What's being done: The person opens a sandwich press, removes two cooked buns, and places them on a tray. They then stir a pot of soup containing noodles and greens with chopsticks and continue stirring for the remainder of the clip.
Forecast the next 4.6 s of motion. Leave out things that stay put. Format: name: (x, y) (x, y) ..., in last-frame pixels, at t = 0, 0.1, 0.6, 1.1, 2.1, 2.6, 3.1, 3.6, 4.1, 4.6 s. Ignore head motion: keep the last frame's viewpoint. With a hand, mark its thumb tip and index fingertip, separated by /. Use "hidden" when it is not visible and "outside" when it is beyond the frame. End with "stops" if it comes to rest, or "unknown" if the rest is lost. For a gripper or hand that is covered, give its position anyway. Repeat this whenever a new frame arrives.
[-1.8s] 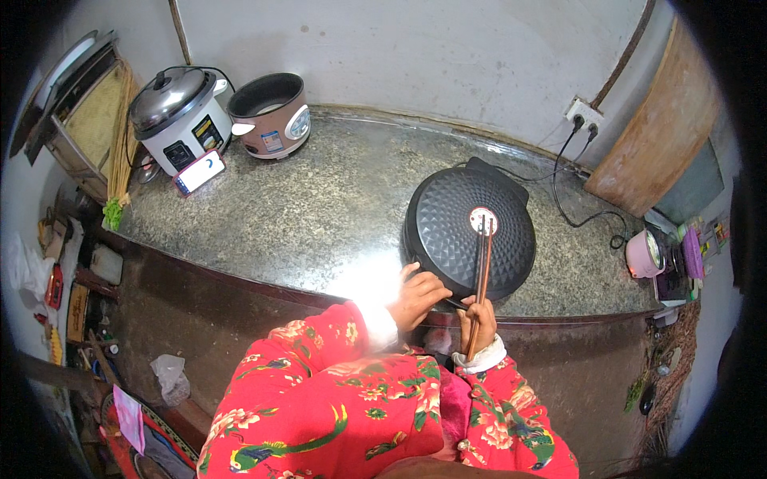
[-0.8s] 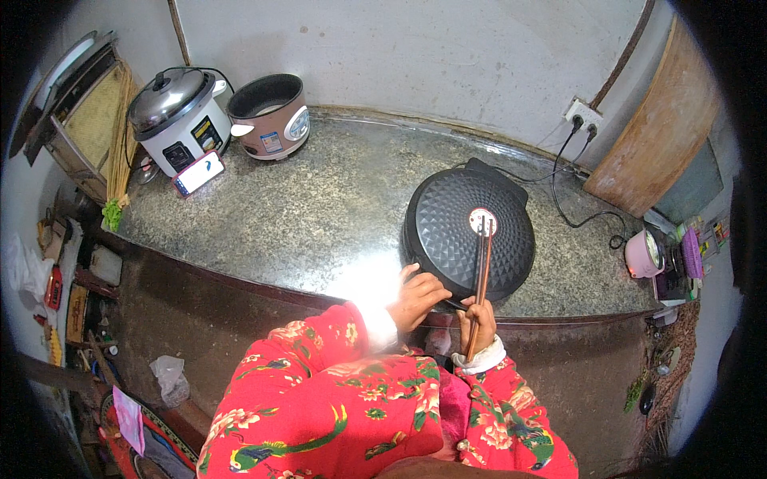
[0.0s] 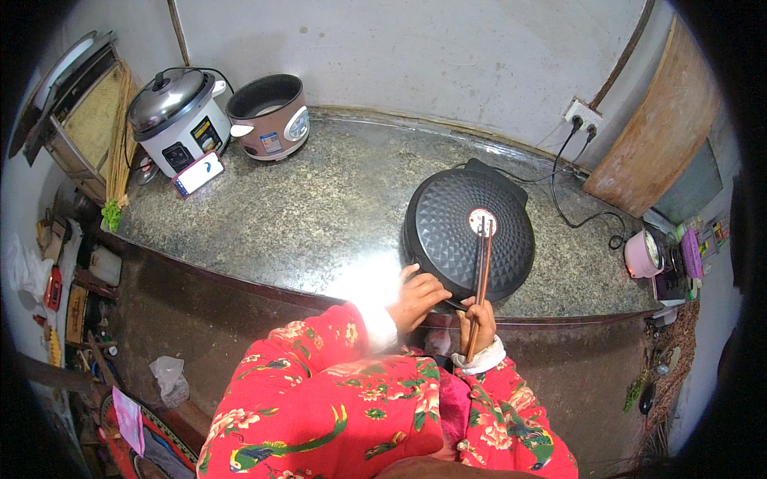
brown wooden chopsticks: (482, 287) (482, 287) (481, 288) (481, 288) (476, 291) (475, 291) (478, 291) (483, 283) (575, 169) (598, 99)
black round electric griddle lid: (473, 232) (473, 232) (473, 232) (473, 232) (473, 232) (473, 232) (473, 232) (475, 233) (502, 175) (512, 146)
left hand: (426, 306)/(447, 294) (426, 306)/(447, 293) (426, 306)/(447, 294) (426, 306)/(447, 294) (419, 311)/(445, 296) (419, 311)/(445, 297) (422, 312)/(444, 297) (407, 293)/(416, 277) (398, 281)/(404, 274) (441, 253)/(452, 222)
right hand: (461, 312)/(470, 315) (461, 312)/(470, 315) (460, 313)/(469, 315) (460, 314)/(469, 314) (455, 318)/(465, 314) (454, 318)/(464, 316) (456, 317)/(466, 317) (465, 306)/(472, 309) (558, 176)/(567, 176) (574, 90)/(580, 94)

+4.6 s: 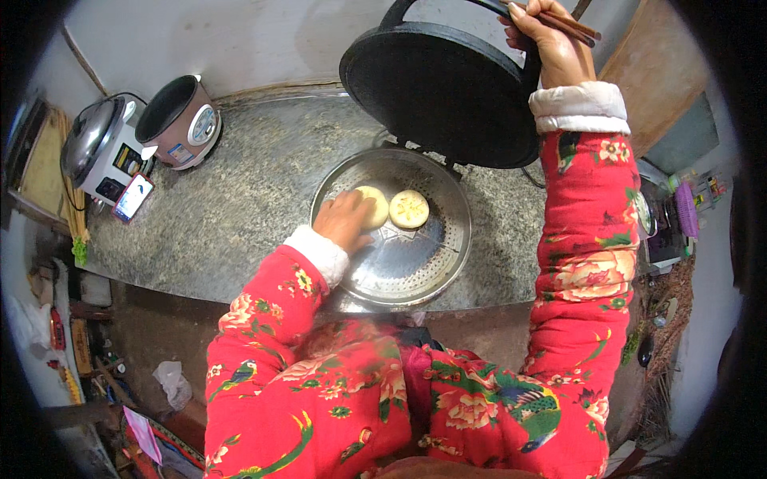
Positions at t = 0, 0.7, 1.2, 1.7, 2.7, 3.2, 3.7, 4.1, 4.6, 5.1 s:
brown wooden chopsticks: (554, 20) (567, 22) (566, 31) (543, 36) (518, 94) (396, 267) (390, 276) (356, 284) (529, 284) (618, 356)
black round electric griddle lid: (441, 96) (438, 90) (439, 94) (428, 97) (425, 132) (393, 212) (382, 217) (388, 209) stops
small round bun: (370, 207) (380, 207) (351, 222) (344, 219) (344, 219) hidden hidden hidden hidden hidden
small round bun: (409, 210) (409, 210) (409, 210) (417, 214) (406, 231) hidden hidden hidden hidden hidden
left hand: (366, 238)/(373, 200) (376, 208)/(379, 184) (348, 213)/(350, 190) (408, 228)/(423, 195) (306, 241)/(305, 228) (256, 271)/(258, 264) (288, 307)/(297, 279) (316, 326)/(325, 276) (443, 323)/(451, 284) (553, 306)/(563, 287)
right hand: (512, 9)/(523, 14) outside/(520, 4) (504, 8)/(519, 12) (493, 14)/(506, 21) (485, 98)/(496, 98) (388, 305)/(391, 306) (371, 315)/(377, 319) (345, 326)/(340, 326) (491, 306)/(513, 309) (601, 356)/(607, 358)

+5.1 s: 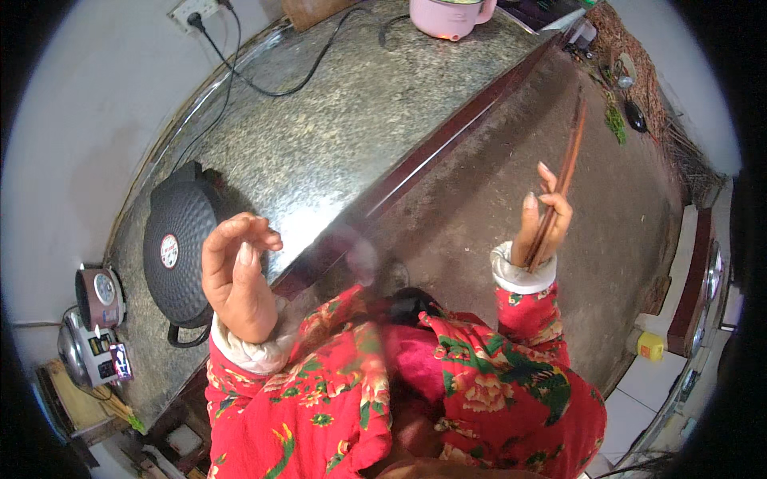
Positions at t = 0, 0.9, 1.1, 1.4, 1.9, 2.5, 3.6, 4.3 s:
brown wooden chopsticks: (563, 182) (628, 256) (631, 192) (623, 106) (621, 86) (625, 101) (616, 103) (592, 60)
black power plug with cord: (225, 2) (225, 2) (225, 2) (225, 2) (210, 9) (203, 20) (207, 25) (217, 17)
left hand: (247, 253)/(240, 221) (347, 56)/(347, 55) (305, 34)/(303, 31) (258, 30)/(253, 27) (215, 19)/(201, 30) (206, 26)/(192, 37) (211, 31)/(200, 42) (226, 25)/(220, 34)
right hand: (532, 199)/(545, 197) (613, 251)/(620, 251) (614, 193)/(620, 192) (610, 111)/(615, 109) (606, 89)/(612, 87) (607, 105)/(613, 102) (600, 108)/(605, 103) (581, 67)/(584, 64)

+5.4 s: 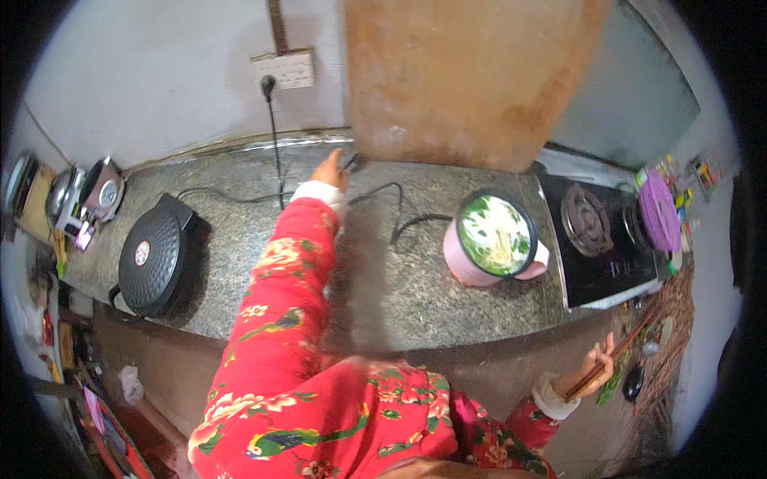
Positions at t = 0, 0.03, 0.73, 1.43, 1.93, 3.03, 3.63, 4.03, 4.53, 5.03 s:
brown wooden chopsticks: (610, 357) (613, 355) (553, 260) (527, 235) (534, 231) (492, 264) (492, 264) (492, 264) (492, 264) hidden
black round electric griddle lid: (151, 256) (151, 256) (151, 256) (151, 256) (151, 256) (151, 256) (151, 256) (151, 256) (154, 249) (157, 178)
left hand: (350, 171)/(343, 152) (346, 173)/(339, 155) (311, 280)/(313, 275) (281, 317)/(284, 309) (292, 316)/(293, 307) (217, 370)/(213, 356) (172, 417)/(176, 415) (135, 396)/(135, 392) (126, 398)/(128, 395) (110, 330)/(111, 324)
right hand: (594, 356)/(601, 357) (595, 353)/(603, 354) (536, 283)/(539, 277) (518, 263)/(516, 249) (543, 260)/(531, 239) (295, 363)/(281, 348) (254, 371)/(251, 370) (163, 346)/(156, 333) (139, 302)/(134, 290) (115, 142)/(121, 124)

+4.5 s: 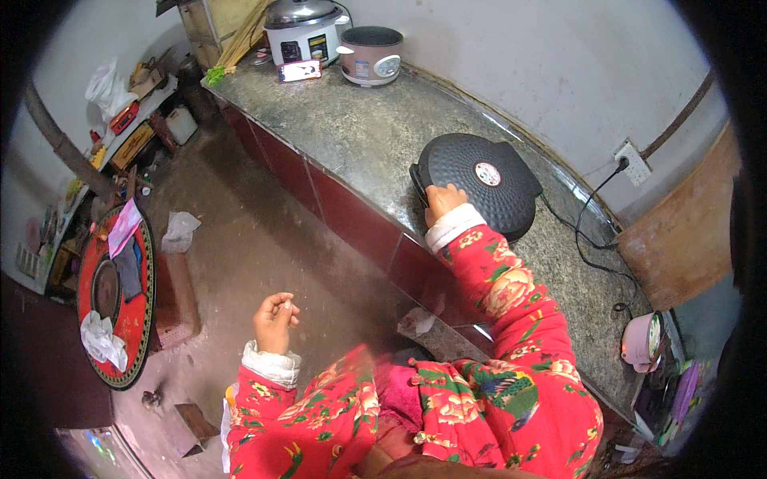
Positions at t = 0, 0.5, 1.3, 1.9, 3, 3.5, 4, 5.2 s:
black round electric griddle lid: (479, 182) (539, 142) (565, 134) (565, 134) (565, 134) (565, 134) (565, 134) (500, 168)
small round bun: hidden (491, 192) (501, 206) (518, 181) (492, 203) (478, 203) (492, 196) hidden
left hand: (286, 300)/(289, 295) (359, 211)/(362, 206) (477, 222)/(504, 201) (504, 198)/(519, 169) (486, 206)/(495, 193) (440, 198)/(455, 165) (442, 195)/(459, 163) (344, 206)/(347, 178)
right hand: (427, 214)/(428, 197) (573, 97)/(572, 85) (643, 133)/(642, 132) (633, 203)/(632, 195) (525, 230)/(527, 218) (478, 224)/(479, 196) (504, 189)/(510, 161) (499, 218)/(506, 198)

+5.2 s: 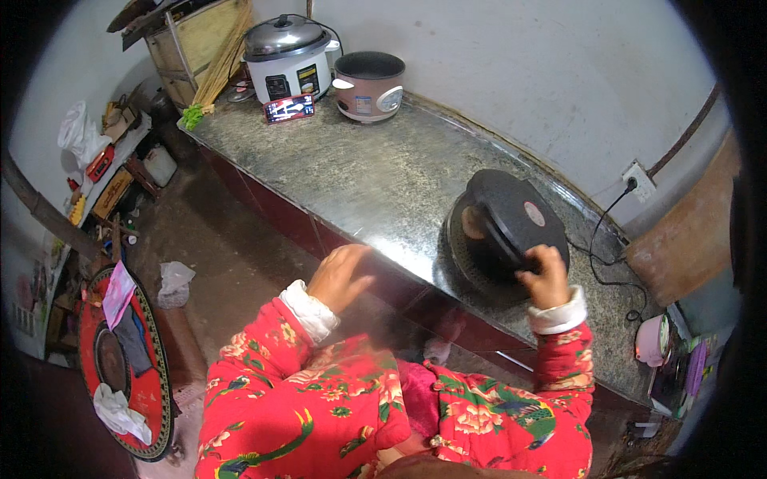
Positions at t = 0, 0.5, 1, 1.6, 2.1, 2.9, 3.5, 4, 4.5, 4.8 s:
black round electric griddle lid: (520, 219) (483, 231) stops
left hand: (368, 279)/(367, 248) (278, 260)/(304, 249) (233, 289)/(247, 264) (217, 314)/(232, 300) (193, 364)/(190, 351) unknown
right hand: (522, 274)/(530, 256) (291, 303)/(287, 267) (233, 264)/(235, 230) (256, 417)/(248, 413) outside (195, 467)/(237, 461) outside/(287, 476) outside outside outside

